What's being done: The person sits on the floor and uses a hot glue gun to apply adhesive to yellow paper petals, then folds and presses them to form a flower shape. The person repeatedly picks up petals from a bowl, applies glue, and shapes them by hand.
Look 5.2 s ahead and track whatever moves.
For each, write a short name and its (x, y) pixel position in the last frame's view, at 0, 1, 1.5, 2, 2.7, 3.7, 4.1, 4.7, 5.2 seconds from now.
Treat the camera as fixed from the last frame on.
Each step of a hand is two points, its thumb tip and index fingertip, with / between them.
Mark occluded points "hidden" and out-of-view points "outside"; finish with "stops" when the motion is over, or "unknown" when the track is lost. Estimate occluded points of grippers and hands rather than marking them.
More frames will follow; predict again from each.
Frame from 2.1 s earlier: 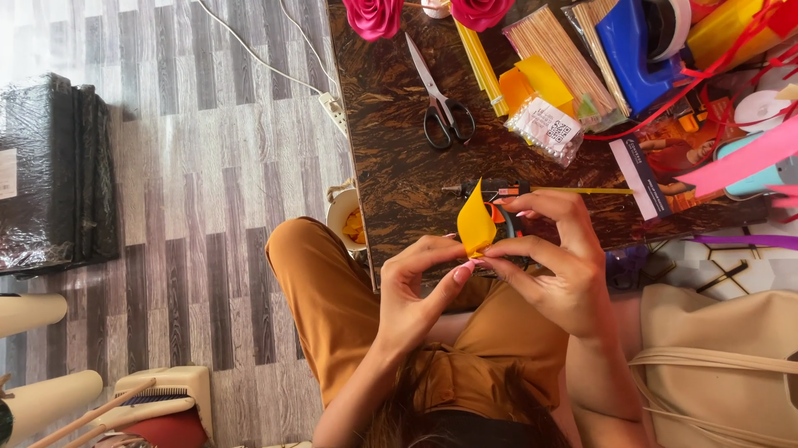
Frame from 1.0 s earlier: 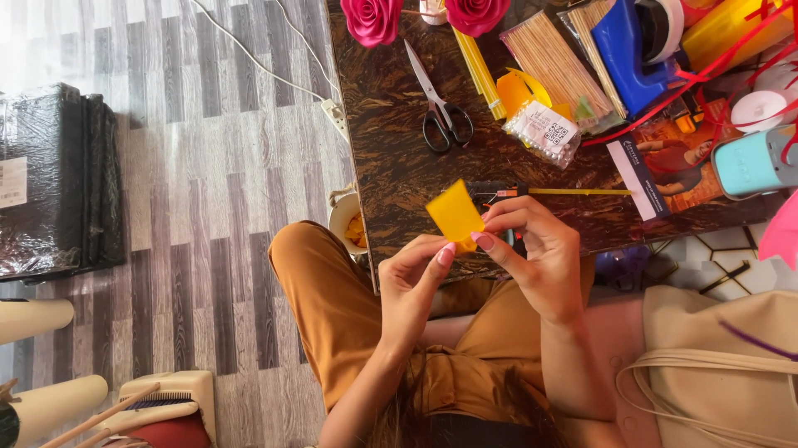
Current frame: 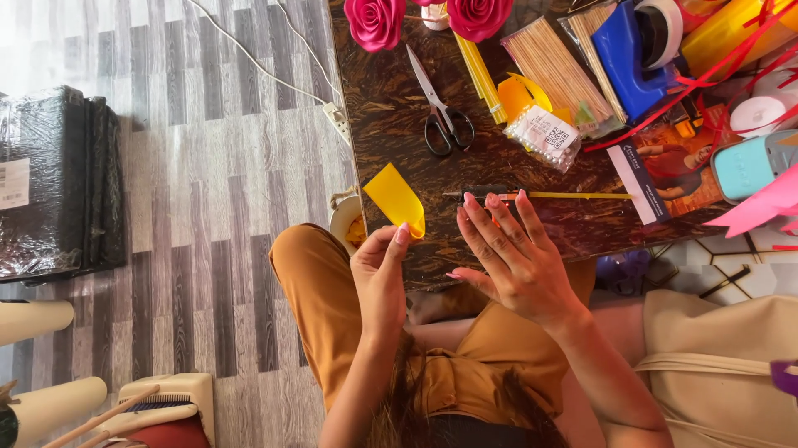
yellow ribbon petal: (395, 199) (436, 234) (428, 222) (436, 225) (448, 230) (449, 232) (449, 231) (451, 236) (453, 249)
black and orange hot glue gun: (495, 197) (495, 197) (494, 203) (544, 208) (533, 199) (530, 201) (529, 201) (535, 195) (495, 198)
left hand: (404, 228)/(413, 231) (427, 236)/(429, 240) (420, 226)/(423, 227) (425, 221)/(432, 231) (435, 225)/(440, 234) (438, 228)/(441, 235) (438, 228)/(441, 235) (438, 233)/(442, 240) (439, 237)/(448, 249)
right hand: (448, 266)/(454, 214) (489, 225)/(511, 218) (487, 230)/(520, 218) (522, 219)/(539, 222) (521, 208)/(539, 211) (519, 207)/(539, 213) (517, 208)/(539, 212) (513, 211)/(536, 221) (489, 218)/(521, 203)

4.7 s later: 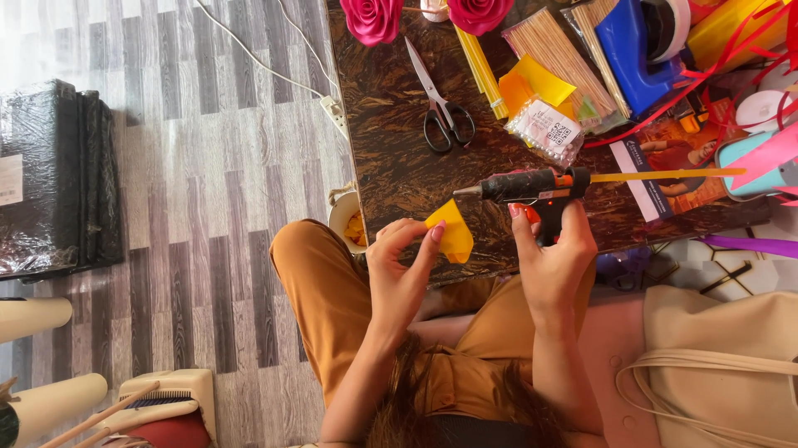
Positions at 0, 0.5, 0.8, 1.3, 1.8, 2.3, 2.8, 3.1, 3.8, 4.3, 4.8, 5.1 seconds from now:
yellow ribbon petal: (453, 231) (455, 244) (461, 236) (471, 251) (464, 251) (459, 258) (456, 257) (453, 254) (468, 247) (463, 247) (455, 237) (437, 222)
black and orange hot glue gun: (539, 189) (497, 192) stops
left hand: (439, 228)/(443, 235) (441, 232)/(450, 245) (448, 227)/(458, 242) (462, 234)/(473, 235) (456, 227)/(470, 227) (456, 227)/(464, 231) (455, 225)/(460, 233) (449, 222)/(454, 231) (464, 223)/(468, 226) (462, 241)/(460, 242) (451, 243)/(448, 238) (433, 227)/(432, 218)
right hand: (516, 205)/(539, 215) (491, 212)/(524, 196) (496, 218)/(521, 207) (476, 235)/(477, 224) (477, 240)/(464, 240) (478, 251)/(461, 248) (476, 261)/(470, 256) (471, 252)/(462, 246) (477, 243)/(477, 232) (480, 237)/(479, 230) (499, 208)/(512, 210) (473, 217)/(521, 205)

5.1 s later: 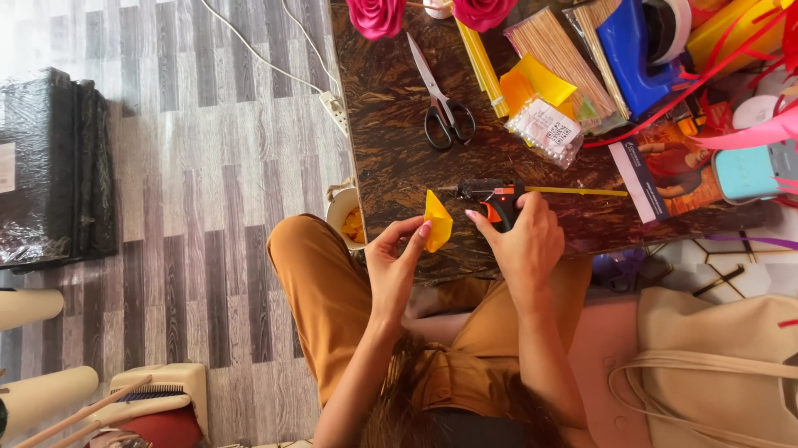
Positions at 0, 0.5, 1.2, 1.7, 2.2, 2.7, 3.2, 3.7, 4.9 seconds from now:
yellow ribbon petal: (436, 221) (434, 224) (439, 226) (439, 227) (435, 225) (436, 224) (438, 230) (450, 231) (464, 251)
black and orange hot glue gun: (494, 193) (514, 208) (508, 206) (508, 206) (507, 208) (511, 207) (507, 184) (497, 194) (497, 194)
left hand: (432, 226)/(431, 217) (429, 230)/(428, 219) (433, 232)/(429, 217) (431, 233)/(428, 216) (428, 232)/(427, 218) (428, 233)/(428, 221) (430, 234)/(430, 221) (443, 235)/(441, 223) (458, 242)/(462, 239)
right hand: (473, 218)/(521, 206) (500, 230)/(521, 220) (503, 224)/(524, 217) (504, 226)/(525, 217) (502, 228)/(524, 219) (499, 226)/(529, 218) (496, 202)/(532, 196) (479, 221)/(480, 206) (469, 240)/(471, 229)

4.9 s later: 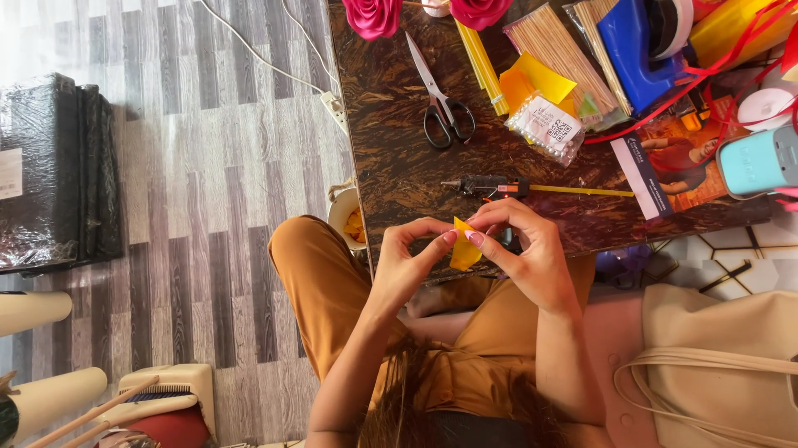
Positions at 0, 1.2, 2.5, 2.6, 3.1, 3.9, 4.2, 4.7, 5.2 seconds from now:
yellow ribbon petal: (464, 246) (460, 256) (461, 263) (460, 263) (459, 259) (463, 252) (462, 256) (459, 254) (316, 174)
left hand: (457, 237)/(462, 234) (453, 239)/(464, 236) (452, 256)/(460, 246) (452, 255)/(460, 243) (452, 251)/(461, 238) (462, 248)/(461, 240) (460, 248)/(459, 243) (458, 242)/(456, 241) (309, 162)/(309, 166)
right hand: (468, 236)/(470, 225) (469, 236)/(465, 235) (466, 243)/(461, 245) (465, 244)/(461, 246) (460, 237)/(465, 230) (469, 234)/(475, 232) (476, 234)/(478, 234) (479, 231)/(475, 232) (547, 256)/(538, 257)

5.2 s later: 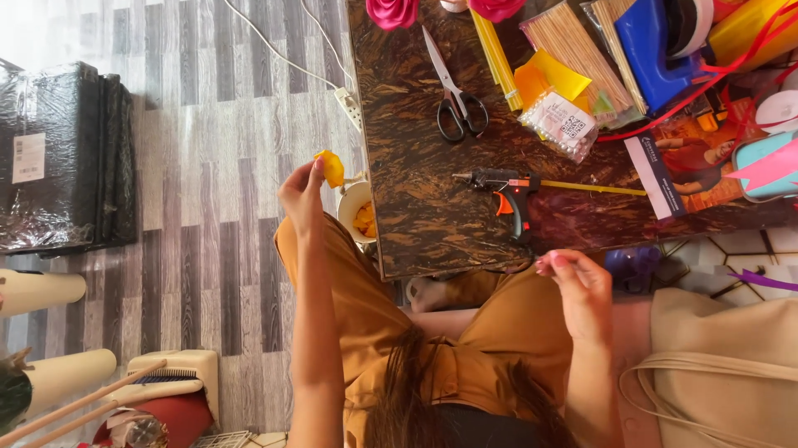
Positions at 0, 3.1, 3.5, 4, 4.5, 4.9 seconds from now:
yellow ribbon strip: (561, 75) (561, 75) (561, 75) (552, 71) (510, 143) (455, 160)
left hand: (324, 156)/(324, 161) (314, 215)/(310, 207) (269, 249)/(275, 238) (355, 213)/(352, 197) (529, 171)/(530, 150) (473, 164)/(475, 164)

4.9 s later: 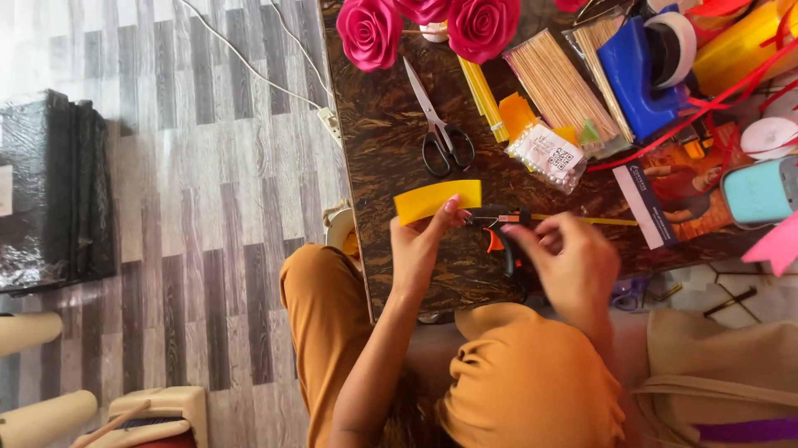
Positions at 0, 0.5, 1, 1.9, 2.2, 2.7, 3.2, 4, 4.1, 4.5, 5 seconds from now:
black and orange hot glue gun: (501, 220) (503, 225) (604, 203) (573, 176) (567, 171) (567, 170) (563, 161) (492, 181) (475, 179) stops
yellow ribbon strip: (438, 199) (439, 197) (440, 195) (442, 199) (446, 200) (452, 207) (451, 206) (425, 209) (425, 208) (429, 214) (426, 225)
left hand: (457, 203)/(459, 201) (459, 199)/(461, 195) (454, 198)/(458, 191) (451, 200)/(451, 205) (453, 202)/(450, 209) (458, 206)/(455, 209) (457, 211)/(456, 220) (450, 209)/(453, 205) (450, 208)/(454, 204) (452, 208)/(464, 201) (462, 219)/(459, 217)
right hand: (513, 226)/(545, 232) (494, 246)/(532, 241) (573, 231)/(583, 221) (562, 206)/(590, 206) (560, 204)/(586, 206) (561, 206)/(585, 217) (555, 202)/(579, 205) (505, 220)/(535, 208) (514, 215)/(533, 206) (474, 202)/(479, 190) (475, 211)/(477, 212)

